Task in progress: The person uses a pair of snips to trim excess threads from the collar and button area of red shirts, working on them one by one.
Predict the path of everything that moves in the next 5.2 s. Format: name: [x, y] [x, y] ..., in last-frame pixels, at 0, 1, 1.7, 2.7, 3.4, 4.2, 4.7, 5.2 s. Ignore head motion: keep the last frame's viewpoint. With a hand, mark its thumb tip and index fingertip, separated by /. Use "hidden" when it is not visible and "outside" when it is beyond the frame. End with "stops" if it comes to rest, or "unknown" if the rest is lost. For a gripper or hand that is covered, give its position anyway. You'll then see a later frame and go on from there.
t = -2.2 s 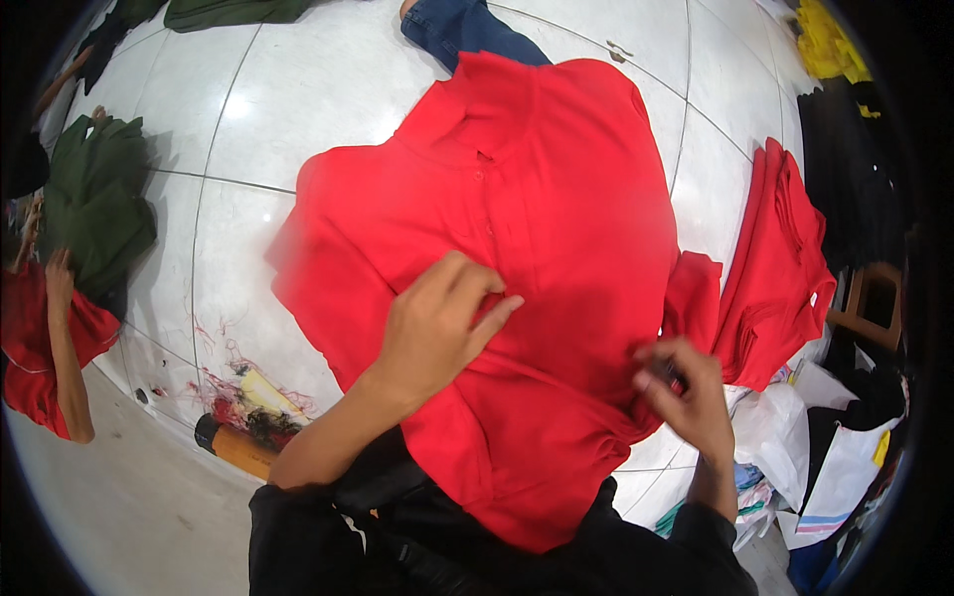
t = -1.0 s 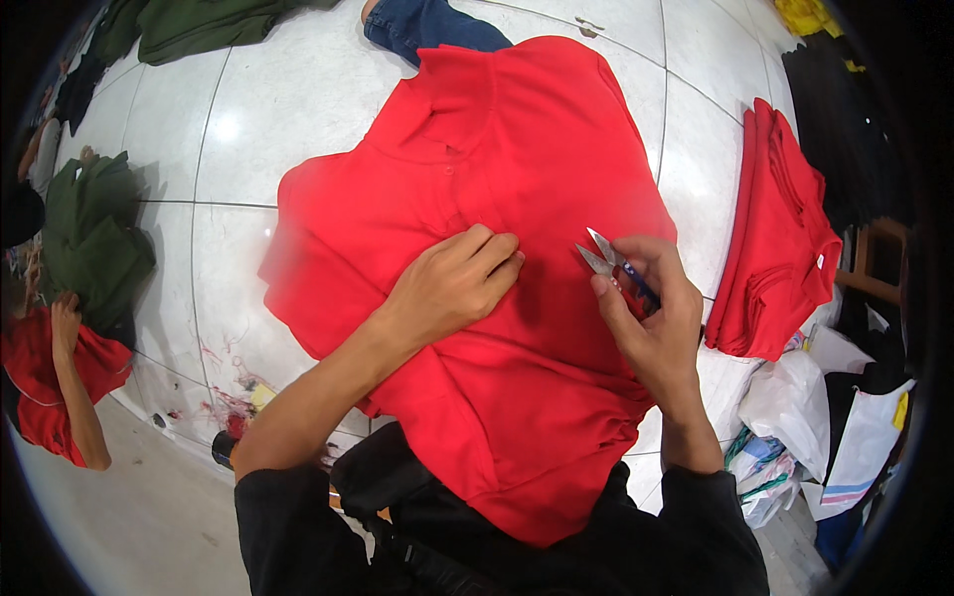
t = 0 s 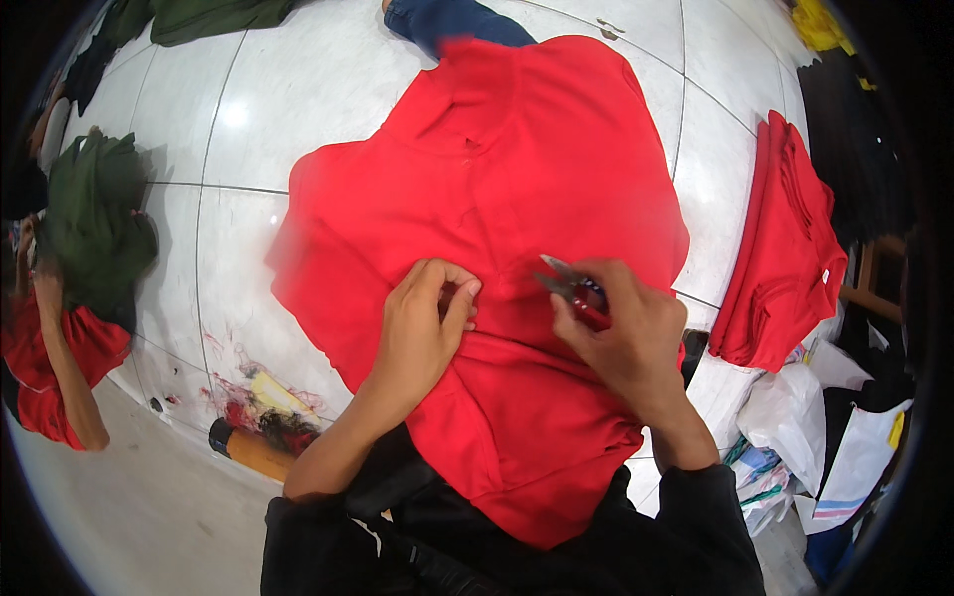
thread snips: [578, 289] [559, 281] [595, 263] [633, 159] [660, 182] [636, 190] [602, 132] [606, 138]
red polo shirt: [499, 280] [495, 283] [494, 281] [480, 282] [488, 270] [493, 257] [484, 255] [491, 258]
left hand: [481, 290]/[473, 287] [468, 273]/[472, 277] [470, 268]/[465, 254] [447, 252]/[445, 261] [467, 163]/[478, 141] [462, 128]/[454, 139] [456, 120]/[460, 109] [487, 161]/[483, 152]
right hand: [560, 296]/[581, 273] [549, 292]/[562, 262] [573, 272]/[592, 239] [602, 164]/[618, 133] [636, 189]/[655, 157] [610, 193]/[628, 163] [575, 132]/[598, 112] [578, 137]/[602, 116]

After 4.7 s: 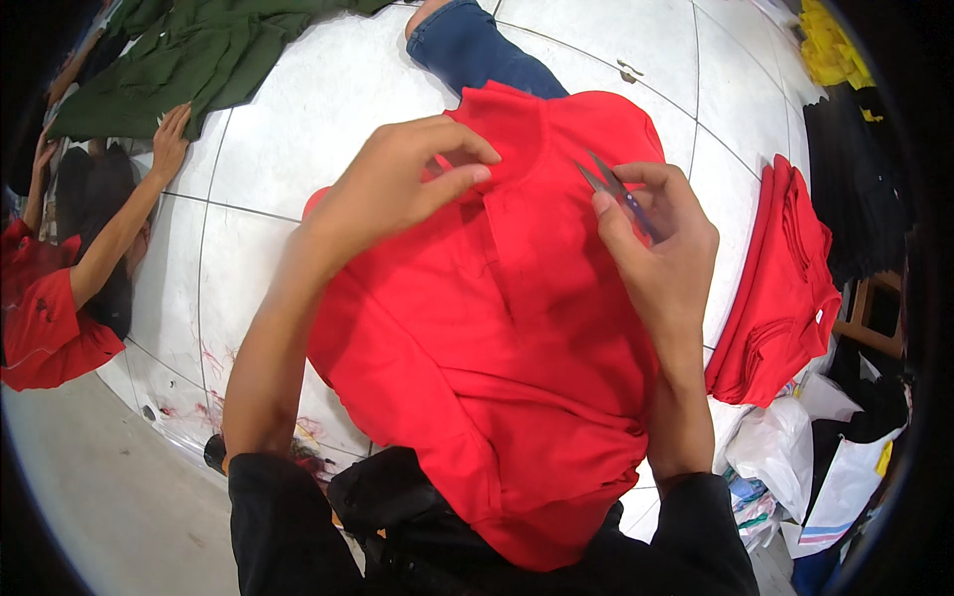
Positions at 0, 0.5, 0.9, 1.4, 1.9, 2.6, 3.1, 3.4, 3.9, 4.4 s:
thread snips: [623, 198] [625, 203] [617, 204] [574, 202] [602, 180] [559, 164] [546, 171] [553, 161] [632, 149] [568, 208]
left hand: [478, 172]/[482, 159] [504, 212]/[500, 202] [513, 209]/[509, 203] [498, 152]/[492, 172] [501, 212]/[480, 210] [503, 197]/[501, 184] [499, 197]/[501, 189] [504, 197]/[506, 193] [481, 189]/[472, 154] [488, 176]/[481, 172]
right hand: [597, 197]/[620, 176] [599, 201]/[623, 180] [590, 207]/[613, 184] [548, 207]/[573, 189] [580, 188]/[598, 157] [564, 177]/[558, 144] [541, 189]/[536, 151] [547, 174]/[548, 138] [607, 148]/[624, 126] [550, 211]/[573, 192]

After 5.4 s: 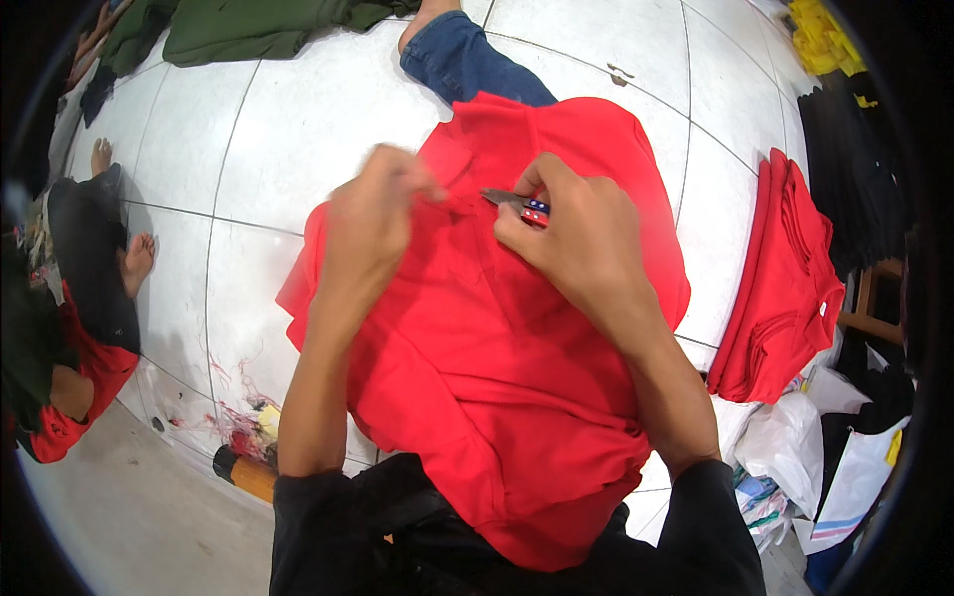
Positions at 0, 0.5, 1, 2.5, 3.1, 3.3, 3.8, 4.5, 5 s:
thread snips: [522, 206] [653, 184] [662, 182] [501, 196] [694, 240] [694, 239] [644, 217] [521, 283] [533, 266]
red polo shirt: [499, 316] [499, 316] [504, 318] [499, 329] [506, 322] [506, 320] [503, 332] [495, 337] [505, 340]
left hand: [394, 172]/[399, 184] [311, 213]/[314, 185] [488, 145]/[485, 138] [463, 280]/[466, 264] [181, 343]/[176, 347] [308, 288]/[278, 254] [465, 237]/[460, 246] [457, 258]/[460, 272] [501, 340]/[490, 307]
right hand: [511, 207]/[535, 191] [635, 174]/[652, 158] [639, 180]/[658, 162] [506, 210]/[520, 187] [663, 235]/[655, 241] [661, 235]/[653, 243] [631, 223]/[647, 199] [518, 288]/[536, 270] [535, 283]/[514, 228]

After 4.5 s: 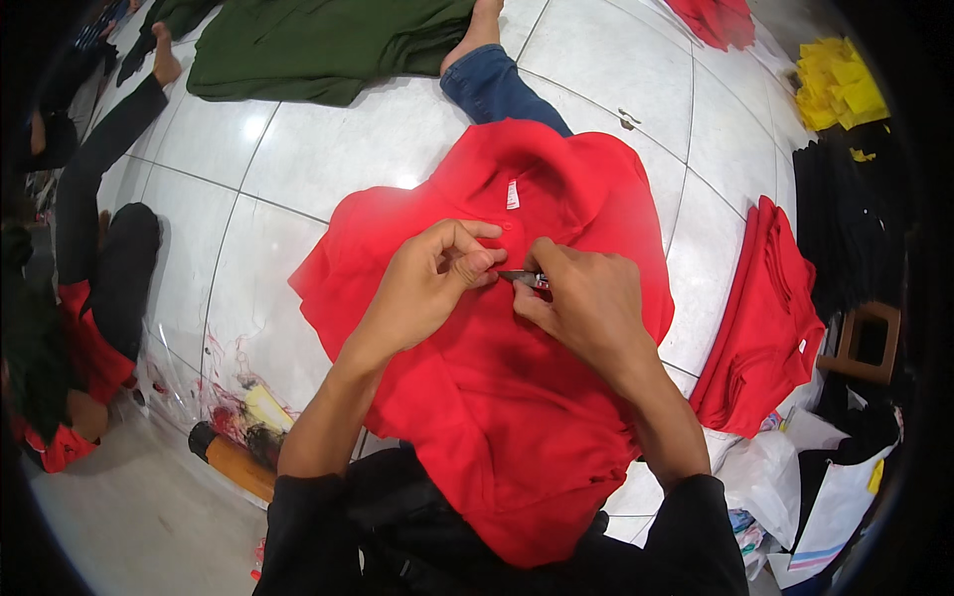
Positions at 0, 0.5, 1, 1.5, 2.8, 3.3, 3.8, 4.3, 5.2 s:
thread snips: [531, 279] [543, 265] [583, 269] [592, 301] [596, 393] [610, 394] [573, 366] [575, 358] [572, 399]
red polo shirt: [499, 331] [507, 338] [514, 337] [508, 343] [511, 371] [514, 371] [516, 382] stops
left hand: [482, 247]/[480, 262] [505, 332]/[501, 300] [463, 311]/[458, 310] [509, 328]/[525, 291] [515, 390]/[513, 387] [496, 421]/[509, 409] [512, 389]/[518, 366] [524, 378]/[528, 364] [518, 387]/[520, 387]
right hand: [528, 283]/[545, 268] [543, 281]/[531, 228] [572, 274]/[568, 243] [600, 296]/[592, 276] [578, 407]/[600, 368] [580, 395]/[601, 359] [546, 367]/[559, 368] [545, 356]/[558, 365] [564, 410]/[583, 388]

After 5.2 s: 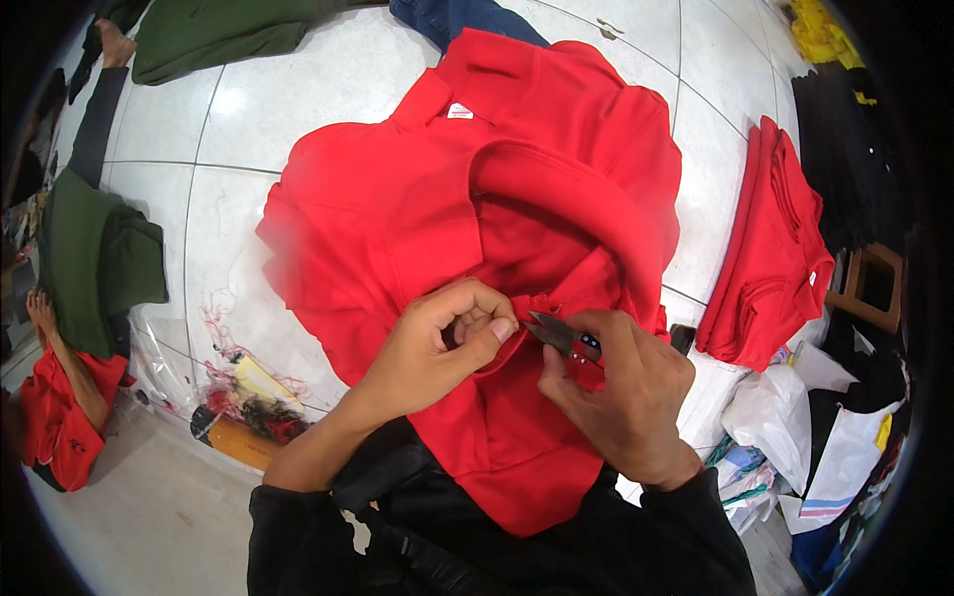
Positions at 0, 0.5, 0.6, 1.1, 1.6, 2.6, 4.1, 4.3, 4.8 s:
thread snips: [568, 338] [568, 337] [566, 336] [534, 338] [552, 343] [527, 312] [627, 324] [507, 215] [433, 269]
red polo shirt: [499, 320] [499, 320] [498, 321] [498, 324] [495, 325] [489, 323] [481, 322] [476, 321] [462, 325]
left hand: [504, 328]/[507, 327] [512, 339]/[511, 333] [499, 333]/[498, 329] [480, 342]/[482, 336] [189, 357]/[180, 367] [465, 308]/[459, 300] [399, 296]/[393, 293] [389, 288]/[383, 286] [379, 281]/[372, 277]
right hand: [560, 352]/[579, 326] [554, 344]/[577, 331] [559, 345]/[577, 326] [528, 349]/[551, 336] [546, 356]/[564, 331] [522, 321]/[542, 308] [584, 343]/[607, 294] [503, 243]/[522, 201] [437, 276]/[455, 259]

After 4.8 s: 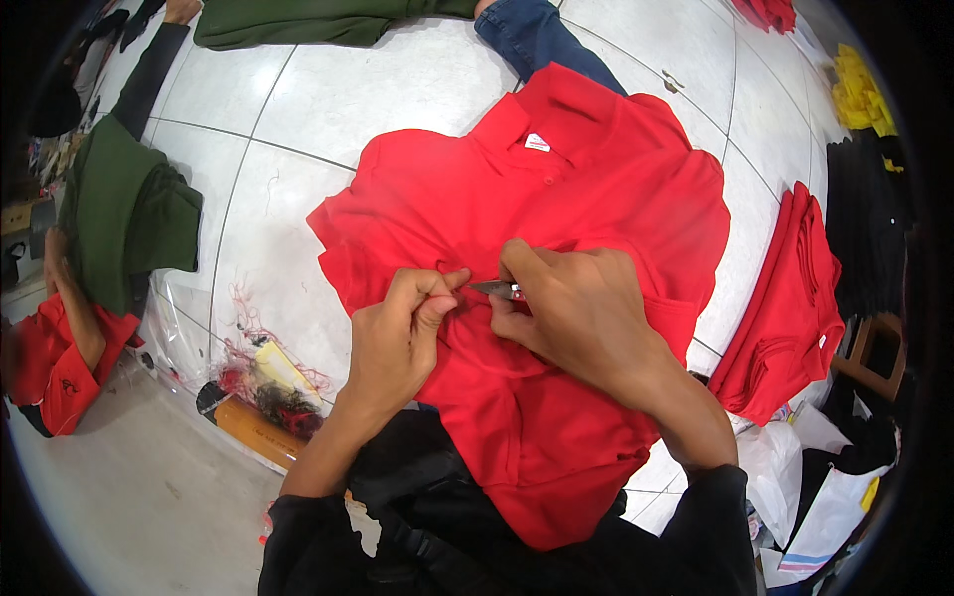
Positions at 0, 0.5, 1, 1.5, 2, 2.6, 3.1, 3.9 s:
thread snips: [504, 289] [686, 278] [685, 176] [536, 210] [584, 169] [607, 201] [578, 201] [535, 230]
red polo shirt: [522, 346] [536, 339] [552, 334] [545, 340] [548, 321] [538, 324] stops
left hand: [446, 292]/[438, 287] [237, 305]/[221, 290] [457, 278]/[450, 269] [480, 336]/[482, 332] [509, 258]/[500, 253] [499, 212]/[513, 188] [489, 228]/[489, 216] [491, 232]/[482, 222]
right hand: [505, 296]/[527, 284] [661, 276]/[684, 255] [672, 179]/[700, 160] [541, 227]/[527, 202] [564, 178]/[584, 148] [590, 207]/[609, 184] [564, 212]/[584, 182] [535, 236]/[557, 216]

